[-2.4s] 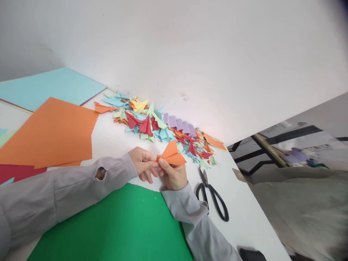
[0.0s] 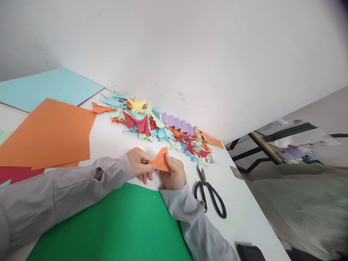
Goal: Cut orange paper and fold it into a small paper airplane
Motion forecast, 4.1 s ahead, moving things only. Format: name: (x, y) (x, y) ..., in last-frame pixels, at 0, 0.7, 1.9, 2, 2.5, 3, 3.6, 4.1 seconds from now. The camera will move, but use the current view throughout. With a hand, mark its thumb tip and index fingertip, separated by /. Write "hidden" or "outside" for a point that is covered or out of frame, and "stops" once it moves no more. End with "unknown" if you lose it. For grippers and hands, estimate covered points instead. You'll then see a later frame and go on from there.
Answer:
orange paper airplane: (160, 161) (164, 156) (166, 156) (166, 156) (161, 155) (161, 153) (163, 159) (158, 162)
left hand: (157, 169)/(156, 173) (162, 166)/(156, 170) (161, 166)/(157, 171) (160, 166)/(157, 172) (157, 159)/(155, 165) (157, 151)/(151, 153) (158, 155)/(152, 157) (156, 155)/(152, 154)
right hand: (166, 153)/(158, 166) (169, 153)/(164, 163) (159, 155)/(159, 169) (161, 154)/(160, 170) (164, 154)/(162, 163) (164, 154)/(159, 161) (157, 157)/(155, 162) (169, 154)/(159, 157)

